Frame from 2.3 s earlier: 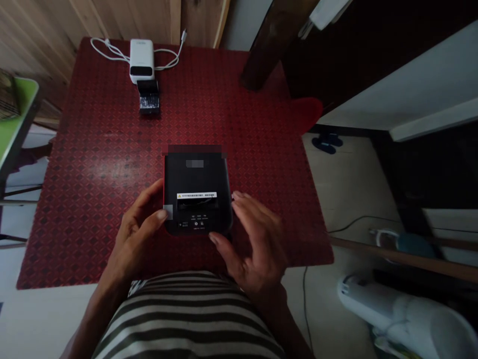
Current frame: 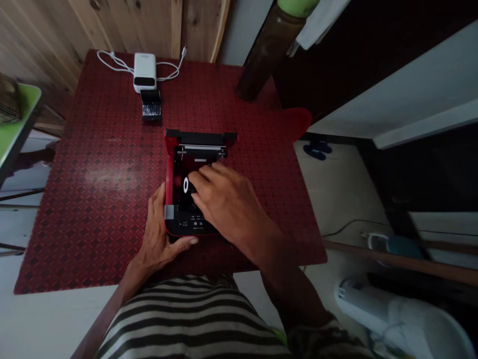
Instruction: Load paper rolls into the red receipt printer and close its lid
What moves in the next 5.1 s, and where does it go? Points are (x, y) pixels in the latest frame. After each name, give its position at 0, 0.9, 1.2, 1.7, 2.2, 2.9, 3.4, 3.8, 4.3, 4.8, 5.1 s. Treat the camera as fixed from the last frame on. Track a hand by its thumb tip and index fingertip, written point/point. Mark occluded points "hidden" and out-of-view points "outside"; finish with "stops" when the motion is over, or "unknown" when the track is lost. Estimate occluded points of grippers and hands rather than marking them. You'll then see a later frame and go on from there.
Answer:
black paper roll with white ends: (193, 185) (230, 165) stops
black paper roll with white ends: (235, 204) (235, 204) (235, 204) (278, 203) (192, 187) (193, 186) (195, 188) hidden hidden hidden hidden
left hand: (200, 238)/(168, 185) (198, 236)/(170, 183) (197, 237)/(171, 184) (200, 237)/(171, 184) (199, 237)/(167, 185) (172, 242)/(153, 181) (164, 119)/(174, 137) (173, 188)/(164, 165) (178, 193)/(171, 174) (172, 206)/(167, 184) (173, 201)/(168, 183)
right hand: (194, 185)/(188, 190) (230, 177)/(237, 163) (239, 212)/(234, 196) (259, 210)/(252, 194) (201, 185)/(192, 192) (199, 196)/(182, 201) (208, 200)/(198, 213) (208, 210)/(198, 215) (204, 212)/(196, 214) (225, 226)/(240, 197) (208, 239)/(221, 200)

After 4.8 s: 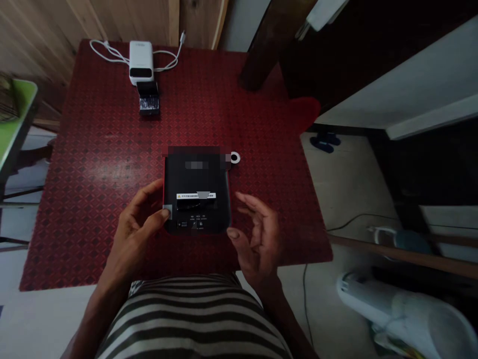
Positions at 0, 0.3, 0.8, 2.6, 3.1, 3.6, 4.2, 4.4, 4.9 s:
black paper roll with white ends: (234, 159) (234, 159) (234, 159) (234, 159) (234, 159) (234, 159) (227, 198) (192, 185) (193, 183)
black paper roll with white ends: hidden hidden hidden (247, 181) (235, 201) stops
left hand: (171, 206)/(165, 182) (171, 201)/(167, 181) (173, 201)/(166, 180) (167, 222)/(165, 183) stops
right hand: (226, 226)/(242, 196) (208, 239)/(222, 198) (204, 230)/(217, 199) (240, 193)/(239, 177) (231, 209)/(226, 194) (232, 172)/(235, 156) (226, 208)/(210, 190) (199, 183)/(189, 188) (198, 179)/(184, 182)

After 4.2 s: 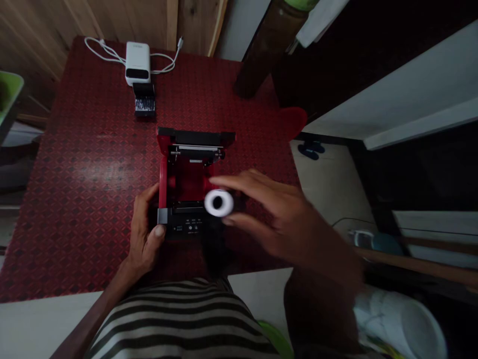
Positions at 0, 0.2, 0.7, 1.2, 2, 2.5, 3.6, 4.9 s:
black paper roll with white ends: (223, 202) (187, 188) (188, 185) (189, 183) hidden hidden (191, 190) (185, 187)
left hand: (162, 225)/(162, 185) (162, 225)/(162, 185) (163, 225)/(161, 185) (135, 147)/(151, 127) (175, 195)/(164, 174) (167, 199)/(160, 179) (166, 204)/(161, 184) (178, 241)/(162, 185)
right hand: (222, 213)/(206, 193) (194, 186)/(184, 190) (194, 181)/(179, 185) (192, 202)/(184, 210) (201, 211)/(190, 214) (208, 220)/(201, 201) (202, 235)/(234, 202) (184, 176)/(175, 174)

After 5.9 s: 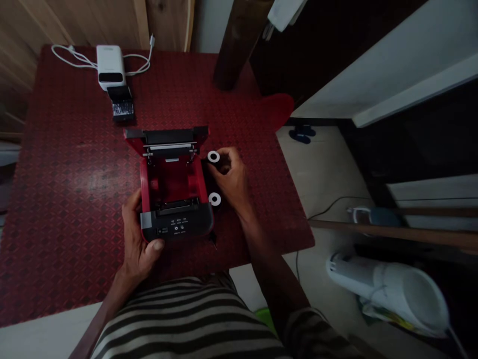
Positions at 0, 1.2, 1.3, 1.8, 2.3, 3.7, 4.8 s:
black paper roll with white ends: (214, 201) (196, 193) (172, 191) (175, 186) (171, 186) hidden hidden
left hand: (163, 241)/(145, 188) (164, 240)/(144, 190) (164, 242)/(144, 190) (164, 244)/(143, 191) (157, 248)/(144, 193) (155, 197)/(149, 180) (153, 209)/(148, 186)
right hand: (204, 162)/(213, 157) (194, 202)/(179, 189) (179, 192)/(165, 189) (173, 181)/(170, 189) (176, 200)/(167, 213) (183, 214)/(178, 214) (192, 232)/(201, 201)

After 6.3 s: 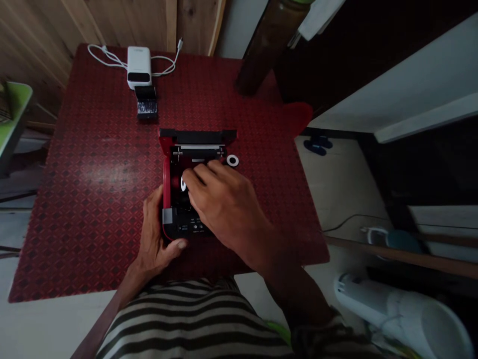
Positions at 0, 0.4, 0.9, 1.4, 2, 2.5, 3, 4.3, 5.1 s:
black paper roll with white ends: (232, 162) (232, 162) (232, 162) (237, 163) (192, 181) (191, 186) (192, 186) hidden hidden
black paper roll with white ends: (190, 182) (249, 198) (234, 204) stops
left hand: (187, 239)/(168, 187) (187, 237)/(167, 186) (185, 240)/(165, 186) (187, 239)/(166, 185) (187, 242)/(165, 187) (186, 241)/(164, 187) (150, 200)/(146, 159) (178, 194)/(169, 177) (171, 209)/(166, 186)
right hand: (191, 180)/(183, 185) (245, 204)/(247, 190) (246, 217)/(235, 191) (231, 169)/(232, 159) (196, 183)/(188, 185) (193, 178)/(181, 181) (196, 200)/(193, 213) (208, 214)/(188, 209) (206, 234)/(234, 200)

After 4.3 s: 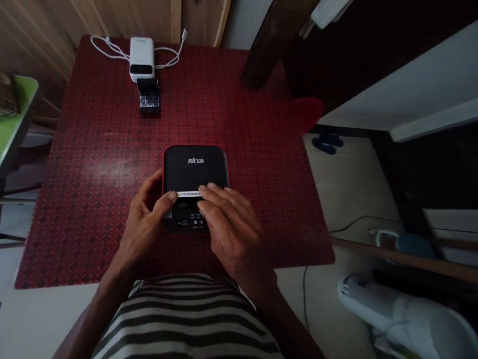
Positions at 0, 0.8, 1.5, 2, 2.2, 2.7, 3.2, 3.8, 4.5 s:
black paper roll with white ends: hidden hidden (194, 182) (191, 182) (189, 181) (190, 178) (252, 146) (237, 153) (237, 153)
black paper roll with white ends: (235, 200) (235, 200) (235, 200) (235, 200) (235, 200) (235, 200) (235, 200) (235, 200) (200, 184)
left hand: (177, 188)/(170, 172) (170, 203)/(166, 181) (169, 202)/(165, 179) (190, 236)/(167, 182) (191, 237)/(167, 183) (193, 236)/(166, 183) (188, 233)/(165, 183) stops
right hand: (208, 209)/(187, 204) (206, 230)/(235, 196) (205, 232)/(231, 195) (195, 180)/(185, 182) (187, 169)/(175, 171) (188, 174)/(177, 174) (246, 144)/(256, 141) (246, 185)/(248, 175) (206, 188)/(194, 183)

